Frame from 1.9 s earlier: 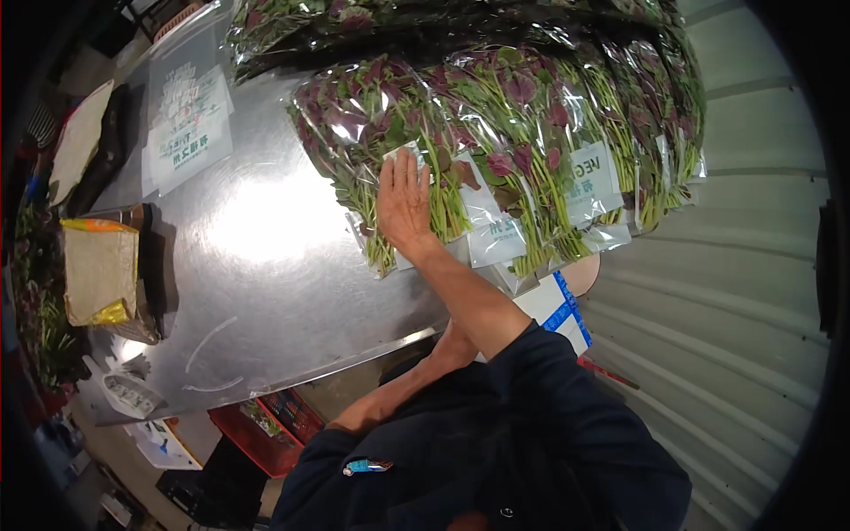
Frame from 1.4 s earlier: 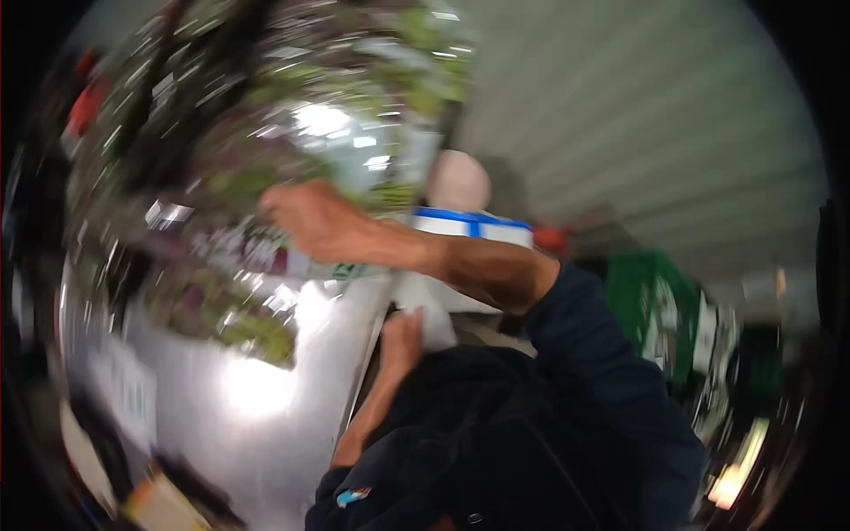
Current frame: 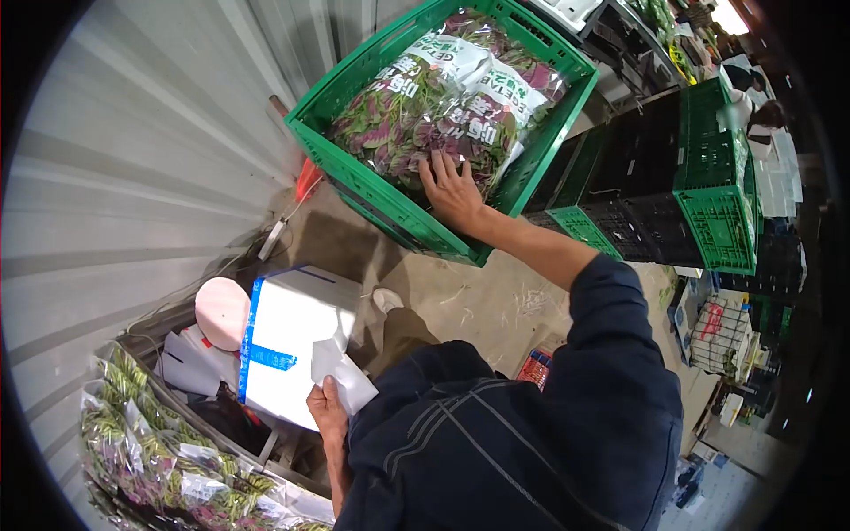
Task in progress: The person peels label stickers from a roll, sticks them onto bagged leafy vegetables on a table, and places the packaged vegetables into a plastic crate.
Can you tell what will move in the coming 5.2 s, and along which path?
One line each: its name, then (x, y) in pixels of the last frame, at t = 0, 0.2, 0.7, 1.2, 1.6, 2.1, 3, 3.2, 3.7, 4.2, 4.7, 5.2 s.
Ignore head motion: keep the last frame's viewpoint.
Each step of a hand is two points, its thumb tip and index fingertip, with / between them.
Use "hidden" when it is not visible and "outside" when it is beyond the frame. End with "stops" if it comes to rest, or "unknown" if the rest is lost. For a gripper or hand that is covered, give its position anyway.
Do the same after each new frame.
bag of red and green leafy vegetables: (209, 484) (209, 484) (209, 484) (209, 484) (209, 484) (209, 484) (209, 484) (209, 484) (209, 484) (213, 505) (220, 488) (215, 490)
white label backing strip: (343, 374) (345, 370) (270, 417) (263, 470) (264, 477) (264, 486) (316, 467) (311, 471) (313, 473) (312, 482) (314, 485) (327, 473)
printed label sticker: hidden hidden (288, 437) (273, 487) (267, 511) (263, 518) (238, 519) (237, 528) (234, 522) (217, 527) stops
left hand: (327, 378)/(340, 382) (325, 375)/(331, 384) (226, 450)/(232, 432) (250, 502)/(262, 492) (258, 508)/(265, 507) (255, 518)/(252, 508) (303, 504)/(317, 503) (299, 508)/(313, 507) (300, 511)/(313, 508) (299, 518)/(309, 515) (296, 520)/(302, 515) (290, 498)/(292, 489)
right hand: (429, 175)/(431, 161) (438, 189)/(440, 186) (284, 418)/(248, 405) (255, 504)/(247, 506) (255, 512)/(252, 514) (251, 519)/(249, 522) (234, 525)/(231, 529) (254, 526)/outside (237, 513)/(223, 520) (218, 519)/(206, 525) (230, 515)/(209, 506) (229, 530)/(199, 507)

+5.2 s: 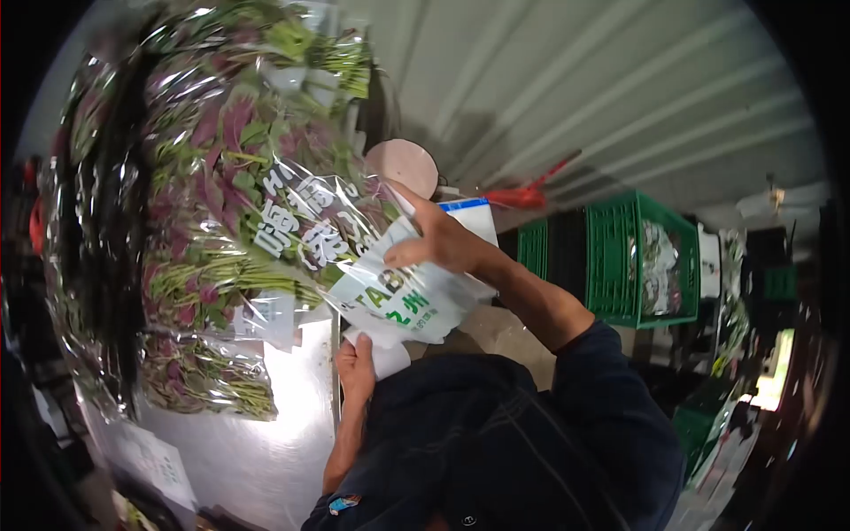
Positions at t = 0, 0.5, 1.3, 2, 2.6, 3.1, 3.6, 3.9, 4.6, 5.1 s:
bag of red and green leafy vegetables: (312, 219) (248, 221) (236, 307) (219, 311) (237, 311) (225, 320) (229, 314) (232, 310) (235, 315) (227, 313)
white label backing strip: (382, 356) (301, 362) (272, 428) stops
printed label sticker: (267, 245) (336, 250) (243, 342) (228, 331) (251, 351) (227, 343) (205, 337) (214, 331) (230, 320) (244, 319)
left hand: (364, 332)/(369, 329) (284, 392)/(268, 386) (308, 348)/(267, 341) (302, 350)/(258, 344) (299, 361)/(278, 353) (294, 359)/(260, 351) (287, 361)/(254, 349) (296, 369)/(269, 353) (299, 372)/(274, 352) (302, 370)/(284, 354)
right hand: (390, 260)/(368, 193) (391, 280)/(366, 220) (263, 361)/(254, 342) (244, 353)/(246, 351) (182, 283)/(176, 281) (247, 366)/(241, 362) (195, 317)/(196, 315) (129, 262)/(127, 255) (282, 361)/(253, 343) (271, 402)/(231, 354)

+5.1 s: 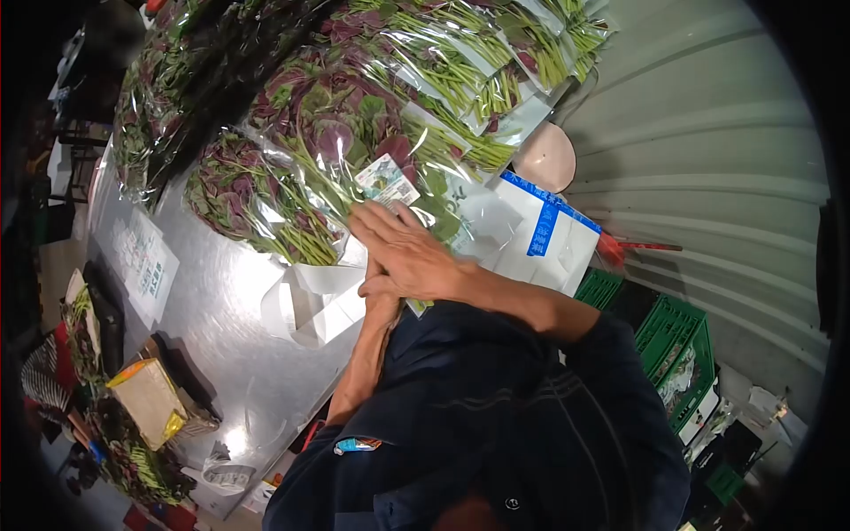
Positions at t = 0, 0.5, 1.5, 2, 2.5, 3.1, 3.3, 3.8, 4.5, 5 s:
bag of red and green leafy vegetables: (372, 166) (417, 141) hidden hidden (690, 366) stops
white label backing strip: (316, 303) (316, 303) hidden hidden (642, 325) (619, 231) (606, 227) (587, 199) (640, 217) (662, 214)
left hand: (406, 268)/(389, 241) (403, 296)/(379, 255) unknown
right hand: (366, 281)/(361, 208) (451, 201)/(454, 165) unknown

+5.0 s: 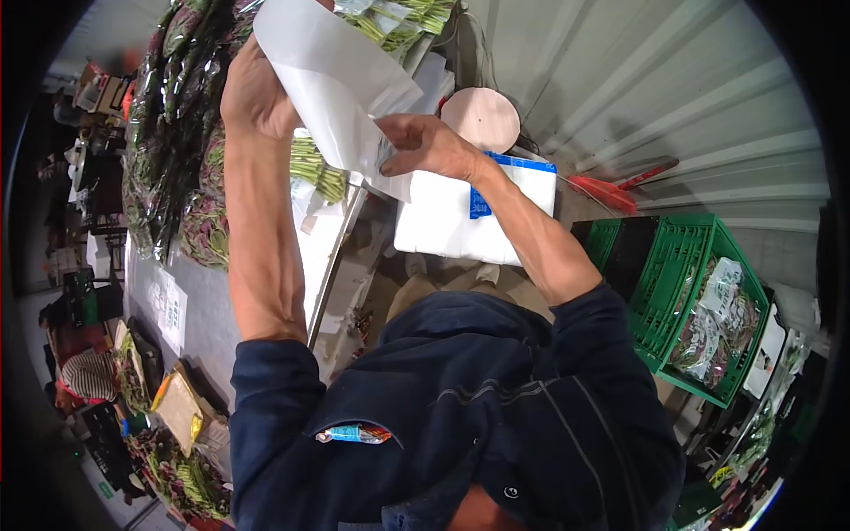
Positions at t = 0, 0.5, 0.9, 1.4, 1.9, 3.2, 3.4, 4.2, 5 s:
white label backing strip: (339, 86) (438, 195) (430, 208) (355, 215) (316, 199) (277, 197) (276, 193) (299, 220) (333, 256)
printed label sticker: hidden (445, 209) (437, 223) hidden hidden (304, 217) (302, 213) (308, 193) (244, 163)
left hand: (266, 19)/outside (395, 155)/(425, 162) (417, 191)/(428, 196) (355, 213)/(366, 209) (318, 207)/(320, 206) (274, 191)/(279, 196) (273, 189)/(278, 194) (283, 209)/(288, 209) (333, 266)/(335, 267)
right hand: (388, 163)/(376, 129) (441, 207)/(451, 183) (455, 208)/(454, 195) (386, 220)/(381, 214) (339, 206)/(335, 198) (292, 190)/(288, 188) (290, 185)/(286, 184) (294, 179)/(285, 177) (238, 162)/(227, 147)

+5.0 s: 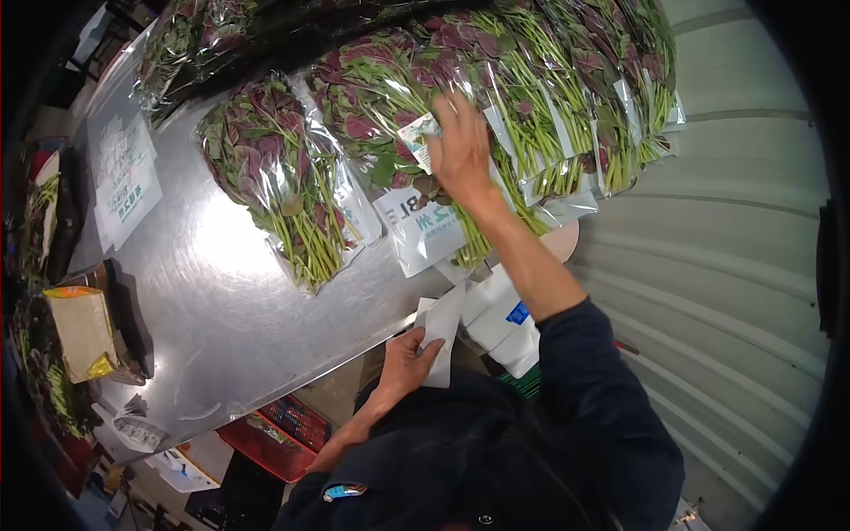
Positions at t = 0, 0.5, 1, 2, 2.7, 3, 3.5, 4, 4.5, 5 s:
bag of red and green leafy vegetables: (405, 153) (405, 153) (413, 141) (620, 452) (574, 491) (588, 519) (577, 499) (578, 502) (588, 514) (587, 495)
white label backing strip: (440, 332) (438, 338) (450, 346) (551, 427) (578, 434) stops
left hand: (437, 344)/(435, 343) (437, 346)/(434, 345) (452, 354)/(450, 351) (562, 423)/(560, 418) (584, 432)/(582, 427) (585, 430)/(583, 424) (582, 432)/(580, 428) stops
right hand: (424, 139)/(433, 108) (394, 198)/(402, 152) (432, 160)/(439, 142) (611, 490)/(613, 487) (579, 513)/(576, 510) outside (597, 515)/(596, 513) (596, 519)/(594, 517) outside (570, 508)/(571, 504)

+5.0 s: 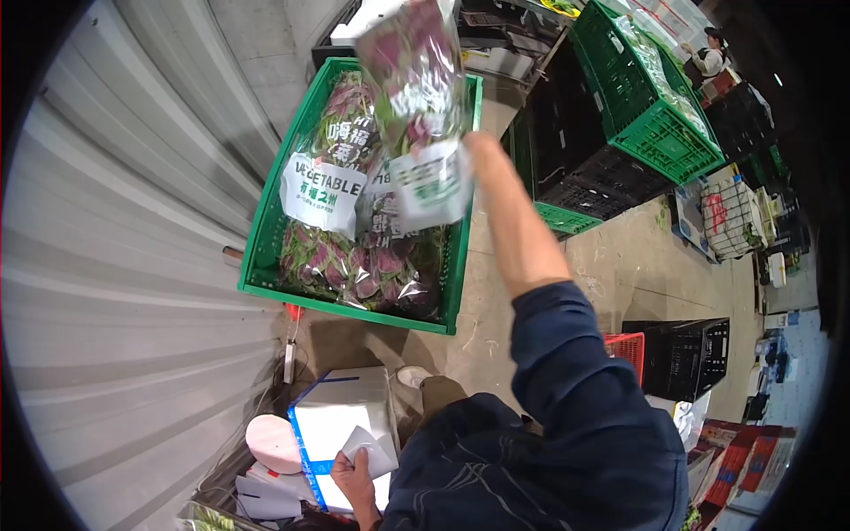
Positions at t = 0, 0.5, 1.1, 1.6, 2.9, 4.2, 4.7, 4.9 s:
bag of red and green leafy vegetables: (418, 113) (415, 151) (400, 174) (392, 248) stops
white label backing strip: (369, 453) (369, 456) (362, 468) (311, 515) outside outside outside outside
left hand: (362, 450)/(360, 445) (360, 459)/(358, 455) (350, 471)/(348, 470) (271, 519)/(271, 509) outside outside outside outside
right hand: (462, 131)/(455, 134) (431, 169)/(441, 167) (415, 204)/(409, 189) (329, 497)/(320, 498) outside outside outside outside

